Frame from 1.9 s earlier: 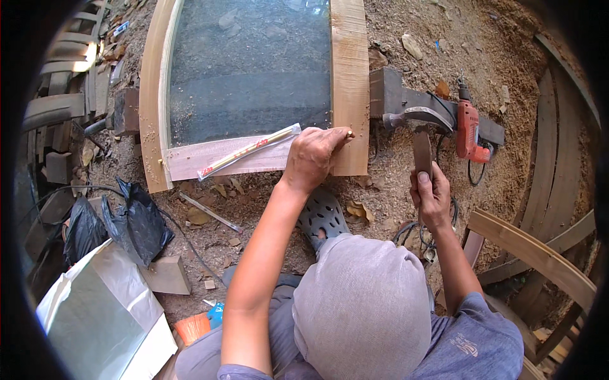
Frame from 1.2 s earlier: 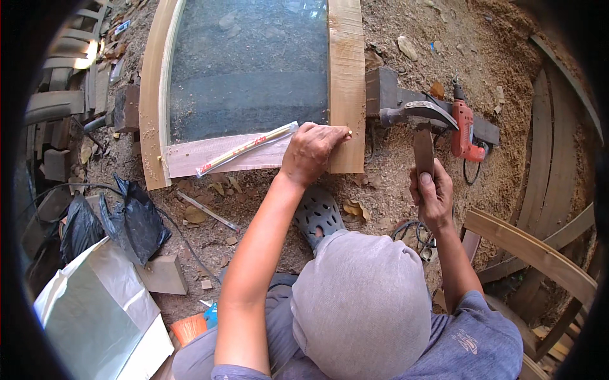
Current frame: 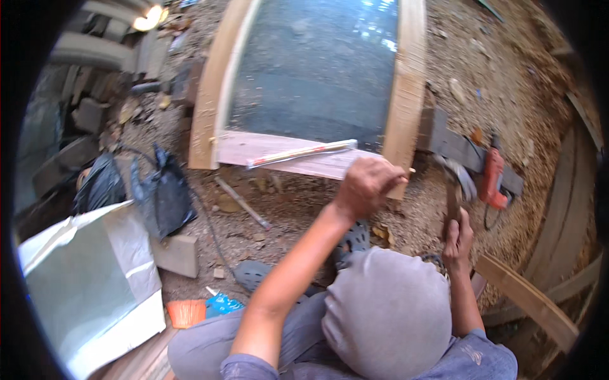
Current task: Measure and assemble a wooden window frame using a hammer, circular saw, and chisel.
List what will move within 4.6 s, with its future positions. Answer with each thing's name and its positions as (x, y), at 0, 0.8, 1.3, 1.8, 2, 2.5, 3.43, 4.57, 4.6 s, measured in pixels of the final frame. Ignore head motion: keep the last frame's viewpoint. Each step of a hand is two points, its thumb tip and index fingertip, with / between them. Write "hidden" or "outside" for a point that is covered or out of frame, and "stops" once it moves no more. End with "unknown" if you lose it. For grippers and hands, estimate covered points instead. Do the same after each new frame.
claw hammer with wooden handle: (455, 193) (423, 202) (431, 210) stops
thin wooden dowel: (409, 172) (368, 182) (384, 196) (431, 150) (436, 133) (434, 136) (433, 135) (422, 132) (420, 131)
red circular saw: hidden hidden hidden (430, 322) (430, 322) (430, 322) (430, 322) (414, 338) (412, 335)
left hand: (400, 181)/(398, 173) (376, 183)/(368, 179) (376, 197)/(371, 190) (423, 149)/(418, 143) (426, 130)/(419, 126) (425, 131)/(417, 129) (422, 129)/(410, 122) (412, 125)/(398, 118) (413, 126)/(399, 120)
right hand: (451, 220)/(449, 206) (435, 222)/(441, 207) (390, 209)/(396, 192) (446, 157)/(448, 152) (451, 144)/(452, 138) (447, 145)/(448, 138) (448, 223)/(459, 208) (397, 325)/(402, 320) (396, 324)/(400, 320)

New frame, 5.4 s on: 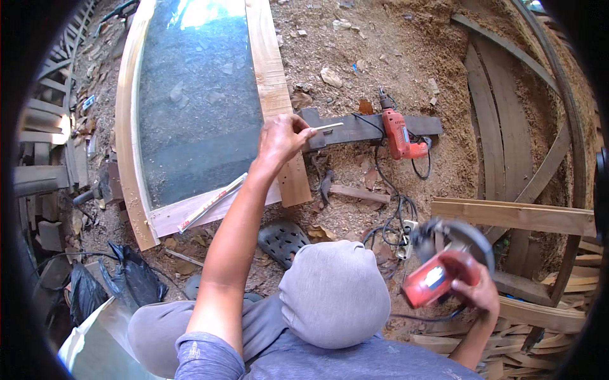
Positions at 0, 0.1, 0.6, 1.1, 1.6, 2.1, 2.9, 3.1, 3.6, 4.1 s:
thin wooden dowel: (325, 127) (323, 128) (312, 129) hidden hidden hidden (307, 115) (303, 109) (308, 114) (312, 117)
red circular saw: (445, 268) (444, 239) (382, 177) (344, 149) (335, 141) (323, 139) (360, 158) (370, 158) (391, 193) (426, 249)
left hand: (312, 132)/(302, 131) (310, 133)/(302, 132) (302, 132)/(300, 129) (297, 141)/(297, 135) (297, 142)/(297, 135) (301, 138)/(298, 138) (287, 123)/(287, 124) (282, 121)/(282, 122) (287, 123)/(289, 117) (293, 123)/(299, 123)
right hand: (448, 282)/(448, 256) (448, 266)/(449, 237) (411, 195)/(409, 177) (365, 192)/(363, 165) (364, 191)/(364, 158) (350, 191)/(350, 156) (387, 206)/(390, 173) (394, 202)/(395, 172) (398, 221)/(398, 193) (446, 245)/(436, 236)

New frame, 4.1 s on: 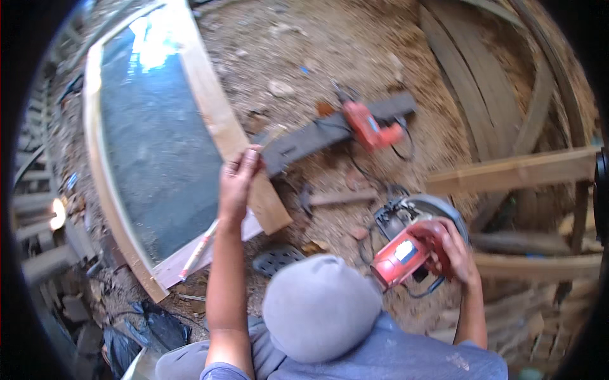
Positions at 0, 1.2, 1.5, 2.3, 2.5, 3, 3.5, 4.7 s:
thin wooden dowel: (268, 141) (249, 149) (244, 148) outside outside outside outside outside
red circular saw: (417, 245) (407, 293) (407, 306) stops
left hand: (251, 154)/(259, 151) (234, 161)/(234, 160) (222, 160)/(217, 160) outside outside outside outside outside
right hand: (439, 233)/(429, 224) (394, 284)/(402, 282) (349, 236)/(350, 233) (129, 304)/(138, 298) (164, 367)/(168, 355) (184, 295)/(181, 292) (129, 163)/(122, 167) (187, 226)/(180, 214)

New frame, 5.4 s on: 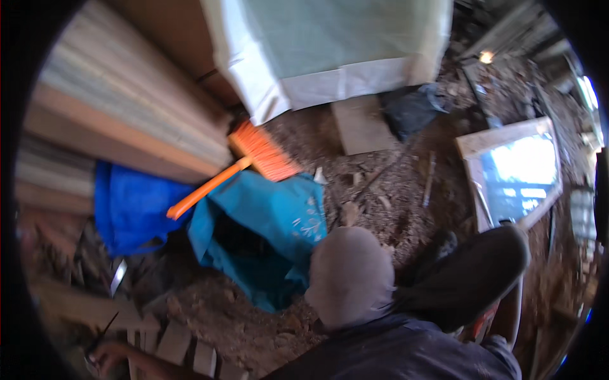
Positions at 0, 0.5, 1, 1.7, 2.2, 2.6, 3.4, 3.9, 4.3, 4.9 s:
blue-handled chisel: (101, 340) (102, 279) (530, 172) (487, 161) (463, 156) (471, 177) hidden hidden hidden hidden
right hand: (507, 234)/(507, 233) (527, 210)/(528, 207) (509, 186)/(509, 179) (484, 147)/(482, 138) (486, 272)/(490, 262) (495, 274)/(498, 266) outside unknown

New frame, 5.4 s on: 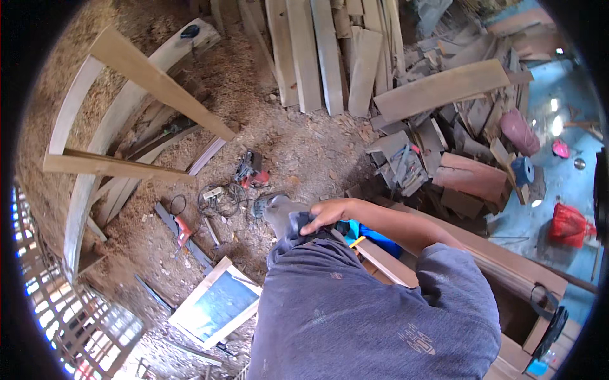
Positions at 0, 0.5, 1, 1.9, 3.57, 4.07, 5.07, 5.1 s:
thin wooden dowel: hidden hidden (247, 301) (284, 268) hidden (304, 221) (314, 288) (308, 287)
blue-handled chisel: hidden hidden (252, 307) (299, 286) hidden (317, 235) (324, 283) (317, 282)
square wooden board: (461, 203) (461, 203) (461, 203) hidden (446, 150) (376, 108) (242, 238) (245, 238)
left hand: (260, 305)/(258, 307) (259, 299)/(256, 301) (262, 295)/(260, 298) (306, 279)/(300, 285) (309, 171)/(296, 174) (318, 221)/(316, 239) (317, 276)/(328, 279) (308, 275)/(319, 278)
right hand: (306, 238)/(306, 230) (294, 246)/(282, 242) (296, 245)/(295, 248) (349, 223)/(328, 221) (454, 145)/(453, 148) (390, 98)/(396, 103) (242, 225)/(237, 220) (243, 226)/(239, 221)

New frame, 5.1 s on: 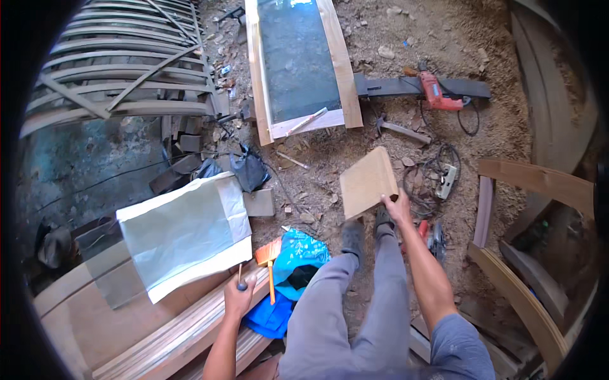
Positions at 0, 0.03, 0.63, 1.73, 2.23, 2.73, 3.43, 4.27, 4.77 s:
claw hammer with wooden handle: (402, 131) (402, 131) (402, 131) (402, 131) (399, 127) (400, 127) (400, 126) (389, 137) (370, 148)
thin wooden dowel: (240, 272) (245, 264) (331, 165) (331, 164) (331, 164) (331, 164) (331, 164) hidden hidden
blue-handled chisel: (242, 284) (247, 276) (329, 176) (294, 171) (318, 169) (320, 166) (322, 167) (339, 158) (341, 153)
square wooden board: (368, 182) (364, 182) (343, 168) stops
left hand: (255, 282)/(245, 290) (262, 270)/(251, 279) (338, 177)/(324, 177) (304, 160)/(306, 171) (330, 168)/(322, 171) (332, 165)/(323, 168) (334, 166)/(326, 169) (347, 158)/(337, 163) (348, 154)/(343, 156)
right hand: (384, 199)/(394, 195) (381, 195)/(390, 190) (371, 181)/(377, 174) (385, 133)/(384, 126) (403, 134)/(403, 127) (403, 131)/(403, 124) (404, 130)/(403, 123) (390, 152)/(392, 153) (378, 160)/(377, 154)

